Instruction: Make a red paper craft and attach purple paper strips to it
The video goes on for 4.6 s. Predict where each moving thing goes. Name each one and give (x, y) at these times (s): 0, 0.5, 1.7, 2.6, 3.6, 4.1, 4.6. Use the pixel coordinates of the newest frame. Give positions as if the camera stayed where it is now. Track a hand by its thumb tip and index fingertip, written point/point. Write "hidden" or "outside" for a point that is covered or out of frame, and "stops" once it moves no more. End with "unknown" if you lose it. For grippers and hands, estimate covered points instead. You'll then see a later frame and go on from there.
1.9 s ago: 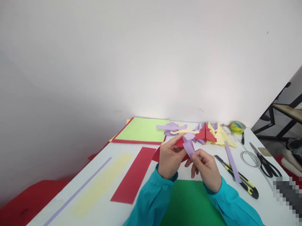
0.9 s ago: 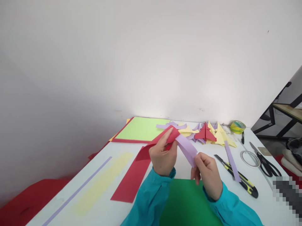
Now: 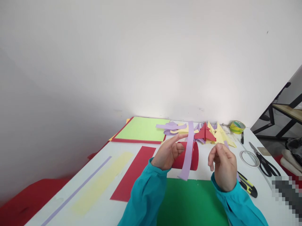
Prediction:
red paper craft with purple strip: (188, 155) (189, 165) (200, 139) (197, 139) (198, 136) stops
left hand: (181, 133)/(188, 135) (180, 133)/(192, 138) (196, 143)/(196, 154) (191, 141)/(191, 153) (187, 137)/(190, 142) (190, 139)/(190, 146) (193, 146)/(197, 149)
right hand: (218, 144)/(212, 155) (198, 157)/(197, 144) (205, 146)/(213, 147) (207, 148)/(214, 137) (208, 145)/(206, 150) (202, 150)/(191, 147) (204, 144)/(190, 152)

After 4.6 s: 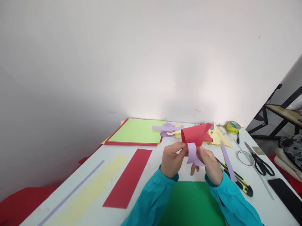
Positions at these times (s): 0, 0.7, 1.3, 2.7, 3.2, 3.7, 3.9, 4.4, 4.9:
red paper craft with purple strip: (193, 137) (195, 138) (188, 133) (195, 137) (194, 136) (194, 139) (195, 139) (193, 138) (185, 133)
left hand: (189, 147)/(193, 151) (190, 148)/(196, 150) (182, 143)/(186, 143) (189, 149)/(193, 155) (187, 146)/(191, 150) (190, 146)/(191, 150) (190, 148)/(190, 153) (187, 146)/(187, 155) (178, 142)/(180, 141)
right hand: (200, 146)/(186, 154) (197, 146)/(185, 159) (199, 147)/(181, 162) (198, 146)/(184, 155) (199, 146)/(184, 162) (201, 147)/(183, 154) (201, 146)/(183, 155) (198, 146)/(180, 157) (194, 149)/(178, 164)

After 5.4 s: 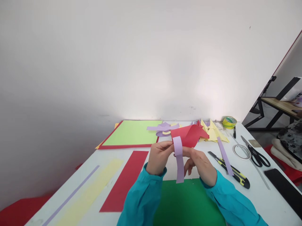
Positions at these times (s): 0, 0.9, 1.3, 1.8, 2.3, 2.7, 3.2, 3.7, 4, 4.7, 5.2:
red paper craft with purple strip: (184, 137) (186, 138) (186, 137) (183, 135) (182, 133) (179, 131) (179, 131) (175, 130) (177, 131) (172, 132) (176, 132)
left hand: (178, 144)/(180, 148) (180, 150)/(181, 153) (183, 147)/(185, 151) (178, 147)/(182, 149) (176, 145)/(181, 148) (174, 142)/(178, 147) (176, 142)/(178, 150) (173, 142)/(175, 148) (174, 141)/(175, 148) (166, 137)/(166, 137) (173, 138)/(172, 139)
right hand: (191, 147)/(174, 148) (181, 153)/(177, 156) (183, 150)/(181, 159) (182, 150)/(183, 159) (183, 150)/(183, 160) (182, 151)/(182, 161) (183, 151)/(183, 160) (181, 152)/(183, 161) (182, 152)/(184, 161) (194, 143)/(191, 151) (190, 144)/(190, 142)

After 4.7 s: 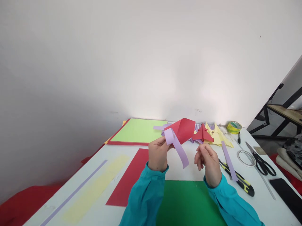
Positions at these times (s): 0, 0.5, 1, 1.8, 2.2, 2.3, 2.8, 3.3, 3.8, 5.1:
red paper craft with purple strip: (180, 132) (183, 133) (189, 138) (200, 140) (200, 141) (200, 141) (200, 140) (194, 137) (156, 129) (193, 139)
left hand: (175, 137)/(174, 137) (181, 138)/(179, 139) (186, 142)/(187, 142) (192, 144)/(185, 156) (192, 144)/(184, 157) (192, 144)/(184, 157) (192, 144)/(185, 158) (191, 143)/(191, 150) (146, 133)/(144, 142) (189, 145)/(188, 153)
right hand: (201, 145)/(198, 153) (197, 145)/(197, 144) (195, 147)/(197, 156) (208, 144)/(211, 154) (207, 145)/(210, 155) (207, 145)/(210, 155) (208, 143)/(211, 154) (199, 150)/(200, 161) (186, 159)/(191, 168) (196, 158)/(186, 152)

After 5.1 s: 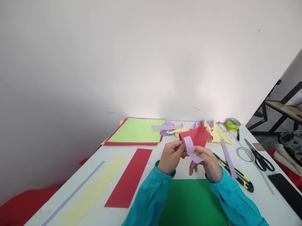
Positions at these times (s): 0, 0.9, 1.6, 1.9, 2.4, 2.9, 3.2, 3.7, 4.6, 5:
red paper craft with purple strip: (192, 138) (190, 135) (190, 134) (185, 131) (183, 130) (190, 136) (193, 136) (192, 138) (188, 137) (183, 135)
left hand: (188, 144)/(187, 152) (186, 147)/(185, 155) (187, 145)/(188, 153) (183, 141)/(183, 151) (181, 140)/(180, 150) (182, 139)/(183, 148) (189, 142)/(187, 152) (191, 143)/(190, 153) (186, 146)/(185, 151) (180, 140)/(180, 149)
right hand: (196, 157)/(185, 152) (190, 148)/(188, 156) (191, 146)/(189, 153) (190, 147)/(191, 160) (189, 148)/(193, 162) (204, 142)/(193, 143) (193, 150)/(187, 147) (192, 147)/(191, 153) (192, 148)/(190, 158) (195, 148)/(192, 161)

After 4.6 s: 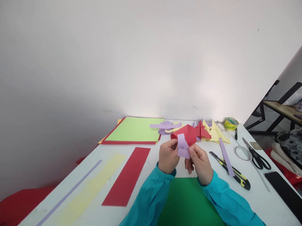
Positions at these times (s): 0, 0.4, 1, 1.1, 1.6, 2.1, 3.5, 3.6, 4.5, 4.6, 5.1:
red paper craft with purple strip: (186, 136) (181, 134) (189, 137) (189, 137) (189, 137) (182, 134) (179, 133) (182, 138) (181, 133) stops
left hand: (184, 144)/(183, 150) (179, 138)/(179, 148) (186, 141)/(183, 151) (186, 141)/(183, 152) (186, 145)/(186, 153) (180, 140)/(179, 150) (179, 140)/(178, 149) (179, 139)/(178, 149) (180, 134)/(179, 137) (180, 135)/(180, 138) (182, 136)/(181, 139)
right hand: (190, 147)/(188, 157) (193, 147)/(190, 160) (190, 154)/(185, 148) (188, 156)/(184, 149) (189, 148)/(186, 157) (192, 146)/(189, 158) (192, 145)/(190, 158) (203, 143)/(189, 148) (197, 141)/(195, 142) (193, 142)/(193, 142) (192, 143)/(192, 144)

